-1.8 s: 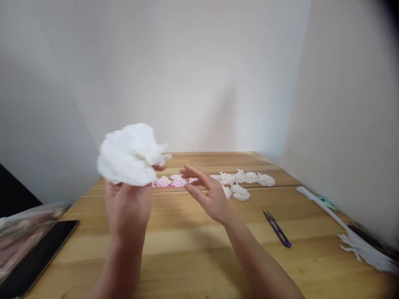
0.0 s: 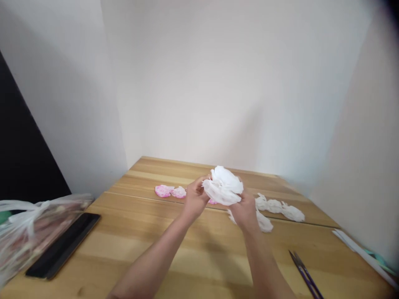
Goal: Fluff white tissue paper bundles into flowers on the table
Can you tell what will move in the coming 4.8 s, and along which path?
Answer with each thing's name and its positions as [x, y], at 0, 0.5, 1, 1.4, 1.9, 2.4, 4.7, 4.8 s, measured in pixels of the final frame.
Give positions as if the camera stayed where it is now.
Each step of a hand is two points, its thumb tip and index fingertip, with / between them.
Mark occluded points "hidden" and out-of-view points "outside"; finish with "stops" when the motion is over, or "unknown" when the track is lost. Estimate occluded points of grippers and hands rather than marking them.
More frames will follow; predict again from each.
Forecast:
large white tissue paper flower: [223, 186] [226, 189] [227, 193] [223, 192] [222, 199] [226, 208] [208, 178] [212, 180]
left hand: [219, 191]/[216, 180] [226, 195]/[224, 189] [224, 197]/[225, 192] [215, 195]/[221, 194] [215, 193]/[220, 195] [214, 199]/[225, 200] [210, 178]/[213, 171] [215, 182]/[217, 174]
right hand: [222, 194]/[220, 182] [231, 197]/[226, 186] [232, 196]/[225, 186] [228, 196]/[222, 185] [227, 198]/[222, 191] [226, 205]/[224, 196] unknown

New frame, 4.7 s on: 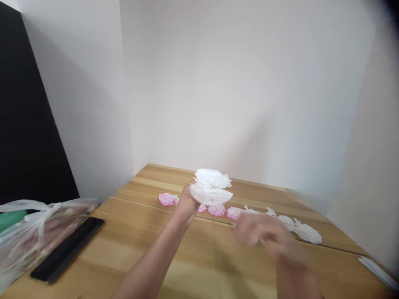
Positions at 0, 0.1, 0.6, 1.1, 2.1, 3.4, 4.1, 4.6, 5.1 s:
large white tissue paper flower: [211, 187] [215, 189] [228, 207] [234, 208] [220, 192] [219, 204] [216, 184] [220, 186] [215, 183]
left hand: [213, 187]/[217, 180] [218, 192]/[221, 184] [221, 204]/[227, 203] [218, 206]/[228, 205] [218, 195]/[217, 191] [218, 202]/[218, 197] [212, 189]/[210, 189] [216, 193]/[214, 195] [213, 190]/[212, 190]

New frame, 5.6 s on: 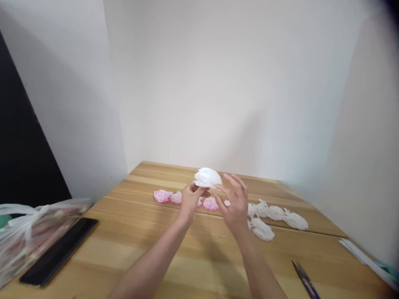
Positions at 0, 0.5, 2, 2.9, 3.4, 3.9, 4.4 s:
large white tissue paper flower: [208, 178] [205, 178] [208, 181] [210, 181] [210, 182] [215, 184] [207, 181]
left hand: [207, 186]/[205, 185] [205, 186]/[203, 184] [204, 186]/[203, 184] [205, 190]/[206, 186] [204, 190]/[207, 186] [204, 195]/[210, 189] [204, 188]/[204, 184]
right hand: [218, 192]/[215, 187] [223, 195]/[219, 192] [216, 197]/[213, 196] [213, 194]/[212, 196] [215, 194]/[213, 190] [214, 194]/[214, 196] [225, 196]/[223, 195]

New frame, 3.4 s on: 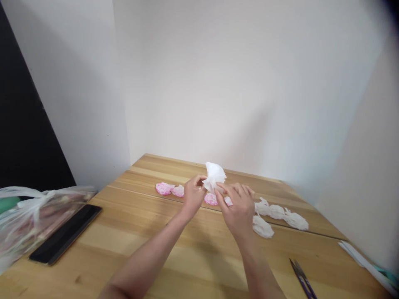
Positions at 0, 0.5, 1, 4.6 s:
large white tissue paper flower: [214, 177] [219, 179] [211, 176] [207, 200]
right hand: [218, 189]/[217, 185] [217, 189]/[217, 191] [228, 192]/[226, 190] [236, 194]/[225, 187]

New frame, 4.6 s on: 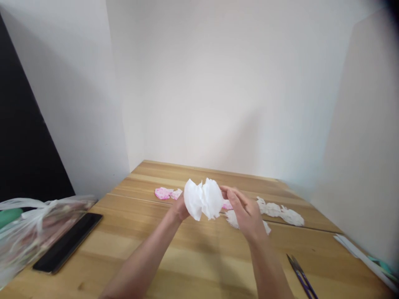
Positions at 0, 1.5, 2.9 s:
large white tissue paper flower: [203, 199] [208, 200] [199, 182]
left hand: [199, 189]/[208, 184] [206, 195]/[209, 193] [198, 183]/[196, 184]
right hand: [229, 192]/[219, 186] [219, 193]/[215, 196] [223, 193]/[222, 182]

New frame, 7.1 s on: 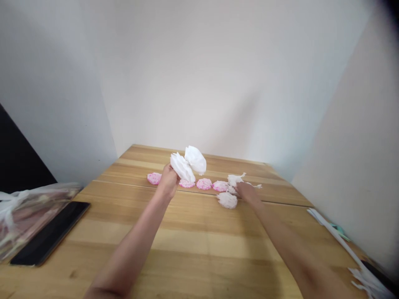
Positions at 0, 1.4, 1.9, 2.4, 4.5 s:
small white tissue flower: [228, 200] [228, 200] [226, 204] [219, 200] hidden
small white tissue flower: [239, 193] hidden [245, 195] [241, 201] hidden
small white tissue flower: [234, 181] hidden [228, 192] [226, 196] hidden

